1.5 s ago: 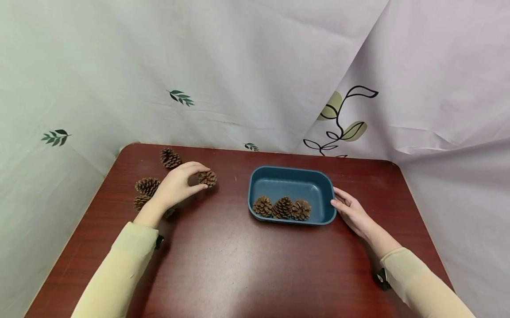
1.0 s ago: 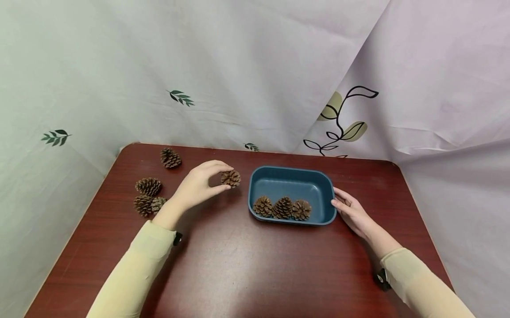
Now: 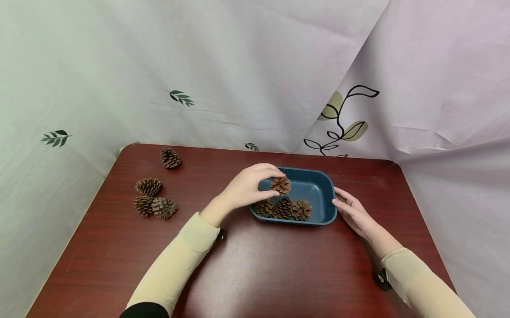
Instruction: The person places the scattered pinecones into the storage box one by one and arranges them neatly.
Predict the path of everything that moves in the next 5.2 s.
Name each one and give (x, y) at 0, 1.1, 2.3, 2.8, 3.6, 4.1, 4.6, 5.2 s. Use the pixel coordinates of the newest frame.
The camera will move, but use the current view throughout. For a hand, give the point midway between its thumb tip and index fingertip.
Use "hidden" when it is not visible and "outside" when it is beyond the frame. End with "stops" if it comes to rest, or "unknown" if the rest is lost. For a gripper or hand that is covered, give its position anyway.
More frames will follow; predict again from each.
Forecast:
reddish-brown pinecone: (280, 185) (317, 202) (322, 209) (322, 211) stops
left hand: (280, 187) (318, 203) (325, 211) (324, 213) (326, 209) (315, 206) (296, 199) (257, 189)

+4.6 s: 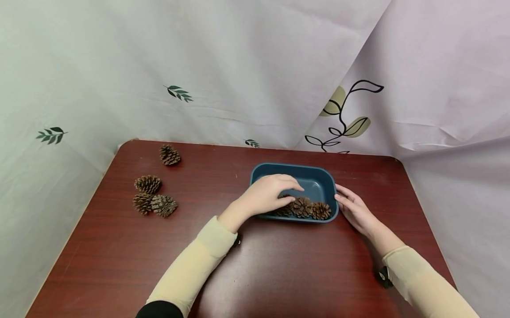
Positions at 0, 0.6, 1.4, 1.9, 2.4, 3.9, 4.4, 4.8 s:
left hand: (297, 197) (257, 187) (198, 188) (173, 193) (157, 199) (155, 205) stops

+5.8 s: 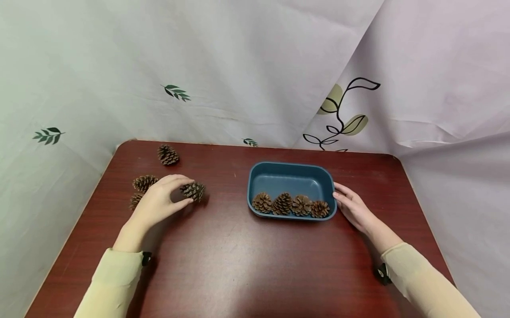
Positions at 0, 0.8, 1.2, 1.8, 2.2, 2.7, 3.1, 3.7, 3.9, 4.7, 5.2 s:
grayish-brown pinecone: (193, 191) (223, 180) (240, 176) (257, 175) (260, 177) (261, 181) stops
left hand: (186, 192) (219, 182) (236, 177) (255, 176) (260, 178) (262, 181) (262, 183) (264, 184) (265, 185) (264, 184) (258, 182)

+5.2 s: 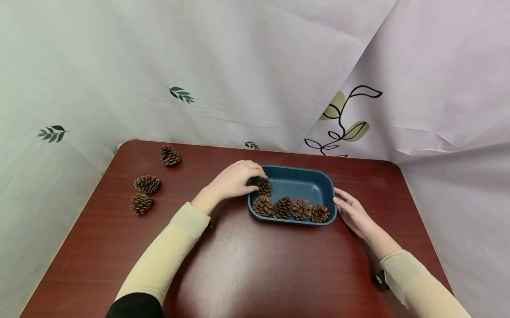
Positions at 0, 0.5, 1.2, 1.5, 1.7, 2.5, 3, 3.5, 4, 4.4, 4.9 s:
left hand: (259, 185) (239, 182) (200, 182) (184, 186) (174, 189) (149, 198) (135, 199) (129, 201) stops

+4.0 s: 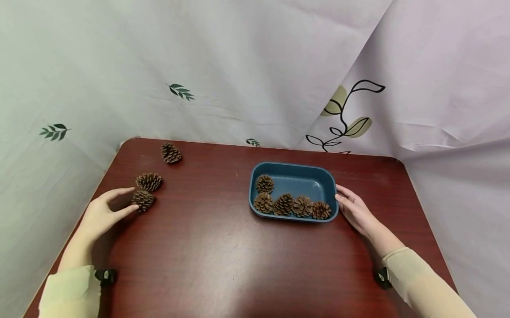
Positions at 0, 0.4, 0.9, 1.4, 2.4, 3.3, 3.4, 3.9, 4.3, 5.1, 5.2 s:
brown pinecone: (143, 200) (143, 200) (143, 199) (159, 194) (210, 181) (244, 178) (248, 178) (262, 177) (273, 178) (282, 180) (281, 180)
left hand: (128, 198) (132, 200) (132, 200) (150, 194) (202, 181) (238, 177) (242, 176) (260, 177) (271, 177) (283, 180) (283, 181)

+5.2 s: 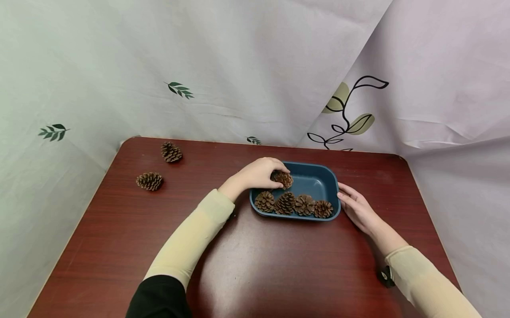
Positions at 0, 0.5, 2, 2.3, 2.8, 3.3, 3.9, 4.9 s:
left hand: (284, 180) (285, 184) (262, 173) (243, 171) (210, 173) (183, 175) (154, 175) (134, 176)

